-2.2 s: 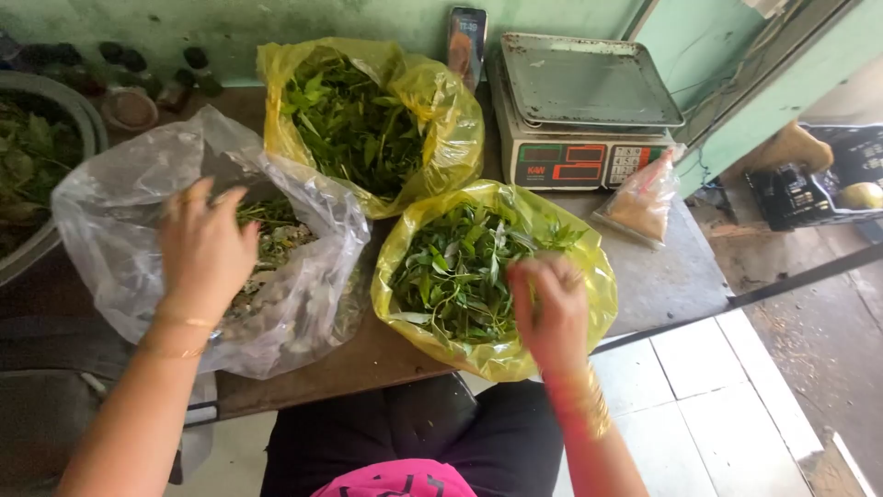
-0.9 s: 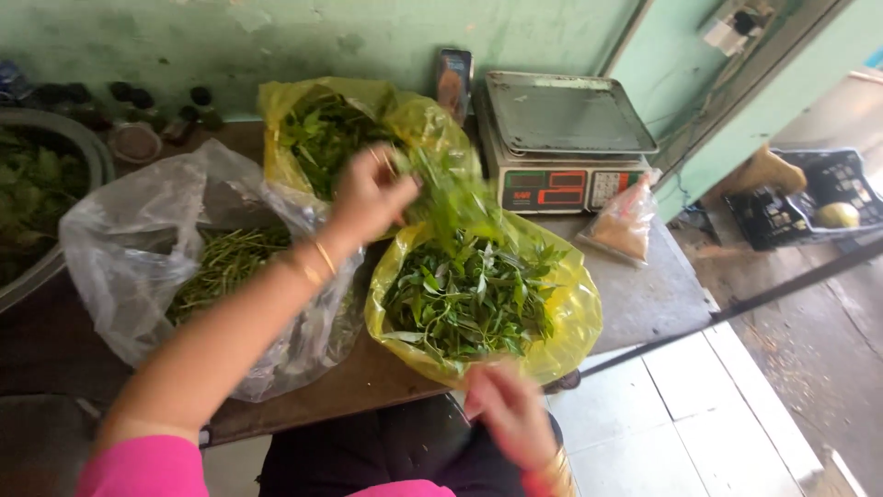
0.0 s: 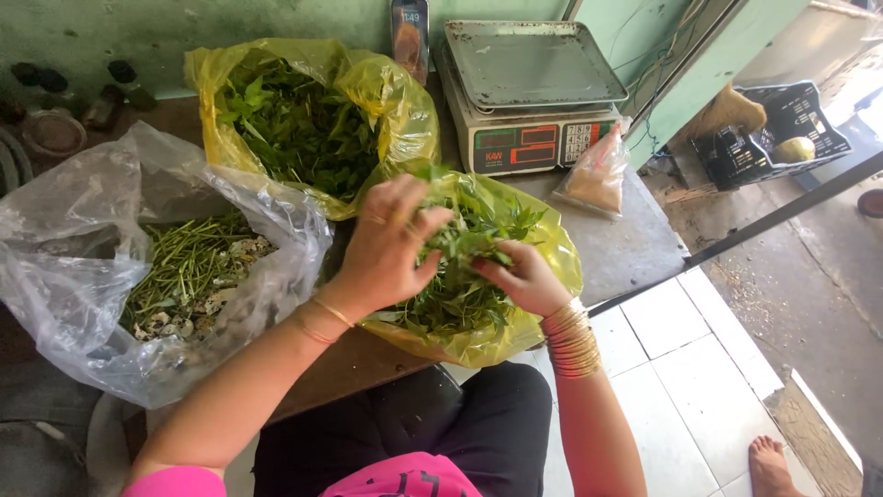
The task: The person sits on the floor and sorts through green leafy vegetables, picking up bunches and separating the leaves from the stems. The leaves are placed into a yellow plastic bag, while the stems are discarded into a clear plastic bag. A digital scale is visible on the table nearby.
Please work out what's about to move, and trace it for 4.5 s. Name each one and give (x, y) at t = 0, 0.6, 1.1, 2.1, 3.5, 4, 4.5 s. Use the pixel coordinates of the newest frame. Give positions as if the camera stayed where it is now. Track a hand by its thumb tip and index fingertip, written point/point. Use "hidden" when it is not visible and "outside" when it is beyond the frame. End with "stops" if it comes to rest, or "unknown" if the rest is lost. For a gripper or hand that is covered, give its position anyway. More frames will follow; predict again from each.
bunch of leafy greens: (466, 242) (488, 237) hidden hidden hidden hidden hidden
green herb sprig: hidden hidden (451, 237) (453, 245) (439, 238) (434, 242) (425, 240)
left hand: (436, 246)/(448, 215) (387, 229)/(406, 210) (427, 245)/(410, 253) (418, 253)/(416, 274) (414, 240)/(415, 265) (420, 245)/(421, 269) (414, 230)/(425, 255)
right hand: (477, 266)/(470, 254) (527, 257)/(520, 259) (490, 230)/(505, 193) (504, 220)/(503, 221) (463, 238)/(458, 229) (455, 242)/(446, 240) (421, 262)/(423, 266)

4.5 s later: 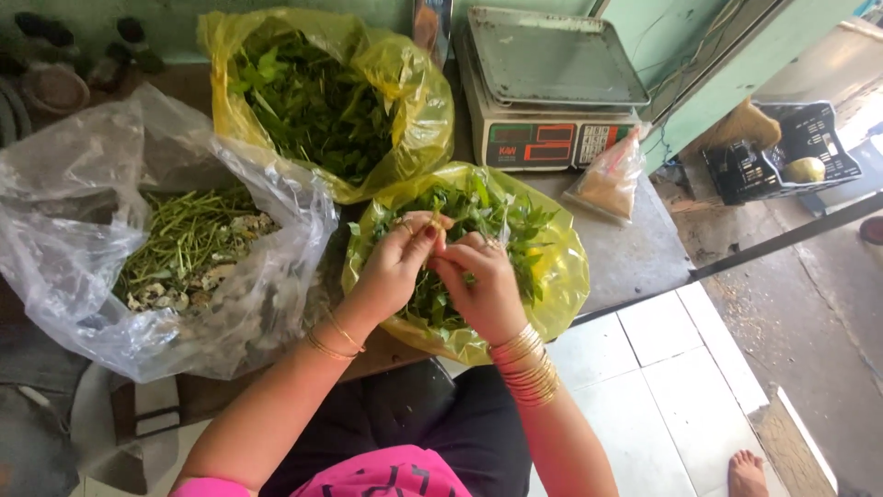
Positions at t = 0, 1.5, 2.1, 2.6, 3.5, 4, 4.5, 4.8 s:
green herb sprig: (441, 237) (461, 264) (453, 253) hidden hidden hidden hidden hidden
left hand: (431, 227)/(440, 254) (442, 273)/(444, 268) (453, 254)/(454, 251) (278, 208)/(279, 189) (424, 253)/(429, 252) (443, 247)/(444, 242) (238, 224)/(220, 228) (378, 422)/(373, 431)
right hand: (435, 260)/(436, 264) (482, 263)/(479, 259) (454, 262)/(453, 246) (415, 285)/(424, 256) (452, 255)/(450, 233) (439, 264)/(442, 238) (484, 272)/(484, 237) (489, 391)/(509, 413)

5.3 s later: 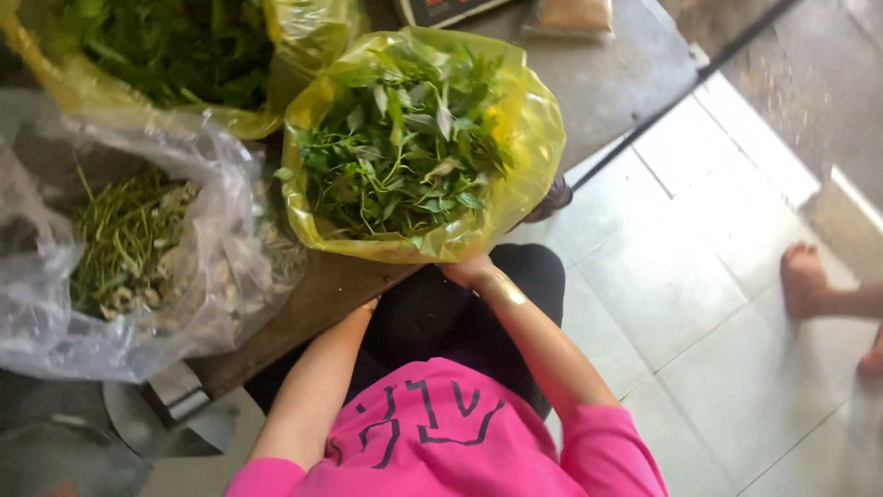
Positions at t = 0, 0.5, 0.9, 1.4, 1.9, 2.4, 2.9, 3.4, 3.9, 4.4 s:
bunch of leafy greens: hidden hidden hidden hidden hidden hidden hidden hidden (162, 25) outside
green herb sprig: hidden hidden hidden hidden (374, 165) (390, 153) (371, 152) hidden hidden hidden
left hand: (426, 289)/(428, 294) (415, 278)/(410, 278) (397, 311)/(376, 325) (388, 347)/(386, 351) (356, 184)/(365, 174) (377, 159)/(380, 158) (369, 153)/(377, 147) (96, 131)/(77, 98) (131, 67)/(124, 89) outside
right hand: (441, 285)/(448, 291) (417, 277)/(423, 281) (396, 289)/(405, 292) (407, 307)/(404, 301) (405, 171)/(379, 153) (403, 149)/(394, 147) (375, 168)/(369, 146) (402, 152)/(379, 134) (424, 286)/(412, 288) (439, 288)/(429, 287)

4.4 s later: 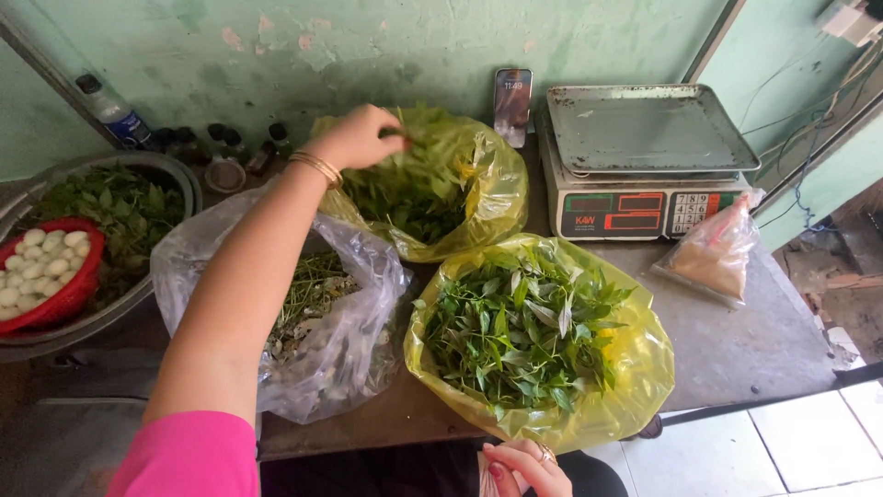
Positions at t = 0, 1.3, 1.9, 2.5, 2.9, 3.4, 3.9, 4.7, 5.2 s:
bunch of leafy greens: (414, 155) (433, 192) (430, 181) (399, 131) (534, 246) (543, 296) (539, 298) (598, 291) (580, 283)
left hand: (401, 144)/(402, 150) (442, 194)/(450, 181) (423, 205)/(424, 202) (377, 108)/(377, 118) (512, 233)/(519, 233) (517, 323)/(515, 306) (503, 307)/(510, 291) (464, 302)/(471, 300) (464, 302)/(469, 292)
right hand: (494, 458)/(485, 451) (487, 461)/(478, 456) (474, 464)/(465, 461) (504, 440)/(493, 426) (562, 320)/(575, 281) (540, 293)/(549, 270) (538, 321)/(543, 272) (631, 285)/(634, 285) (559, 299)/(585, 263)

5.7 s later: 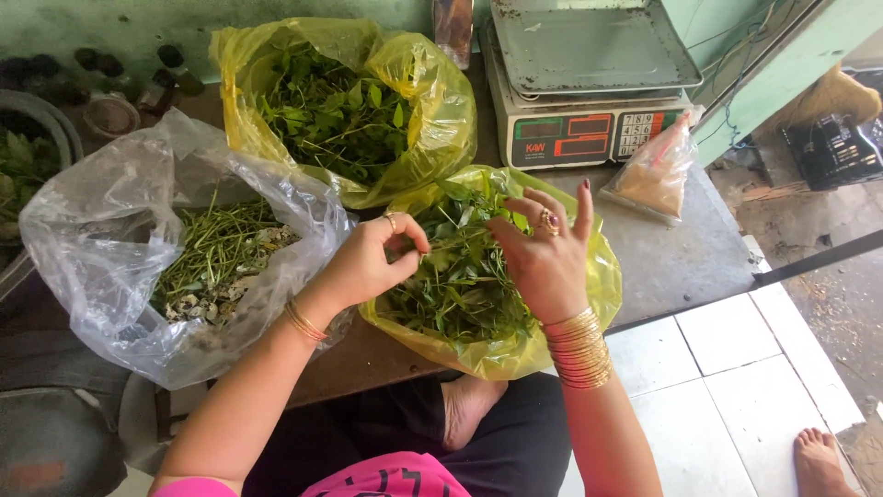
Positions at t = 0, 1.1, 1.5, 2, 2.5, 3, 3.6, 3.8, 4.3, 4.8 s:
green herb sprig: (455, 243) (463, 212) (511, 236) (480, 239) (468, 224) hidden hidden hidden hidden hidden
left hand: (417, 257)/(427, 251) (464, 224)/(454, 250) (453, 226)/(467, 249) (462, 247)/(466, 251) (463, 230)/(464, 233) (447, 213)/(453, 216) (432, 222)/(450, 226) (476, 228)/(477, 225) (447, 244)/(469, 211) (456, 200)/(459, 216)
right hand: (494, 227)/(492, 231) (473, 232)/(462, 209) (526, 215)/(515, 221) (502, 239)/(489, 204) (451, 257)/(465, 237) (476, 252)/(473, 249) (503, 245)/(503, 242) (502, 235)/(498, 233) (546, 224)/(545, 225) (526, 234)/(521, 235)

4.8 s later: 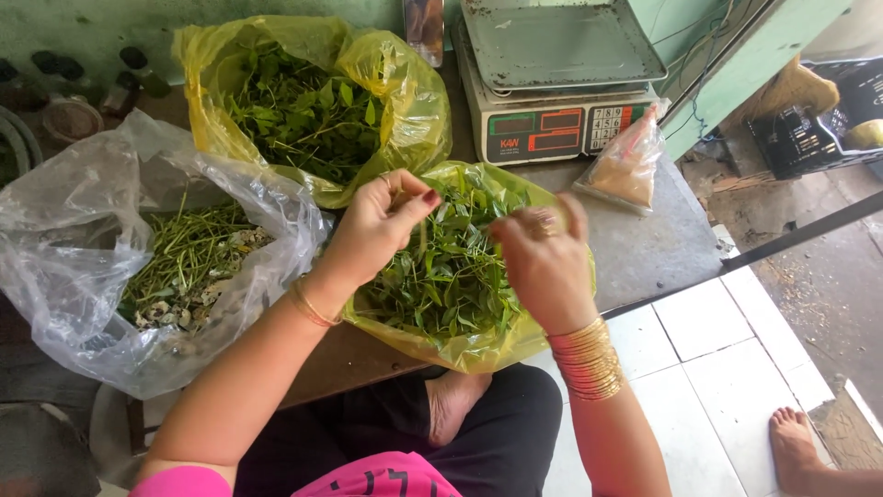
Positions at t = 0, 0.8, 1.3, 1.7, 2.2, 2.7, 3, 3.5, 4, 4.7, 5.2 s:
left hand: (429, 198)/(433, 214) (440, 255)/(445, 254) (422, 218)/(437, 218) (429, 217)/(438, 222) (400, 232)/(419, 233) (455, 273)/(461, 273) (400, 252)/(405, 251) (478, 242)/(483, 233) (402, 232)/(418, 228) (456, 218)/(459, 221) (444, 207)/(447, 208)
right hand: (501, 230)/(496, 231) (484, 253)/(475, 241) (451, 238)/(443, 237) (437, 243)/(441, 242) (522, 233)/(530, 237) (485, 274)/(478, 265) (498, 248)/(483, 243) (492, 238)/(477, 238) (483, 257)/(485, 251) (474, 244)/(470, 245) (473, 253)/(468, 251)

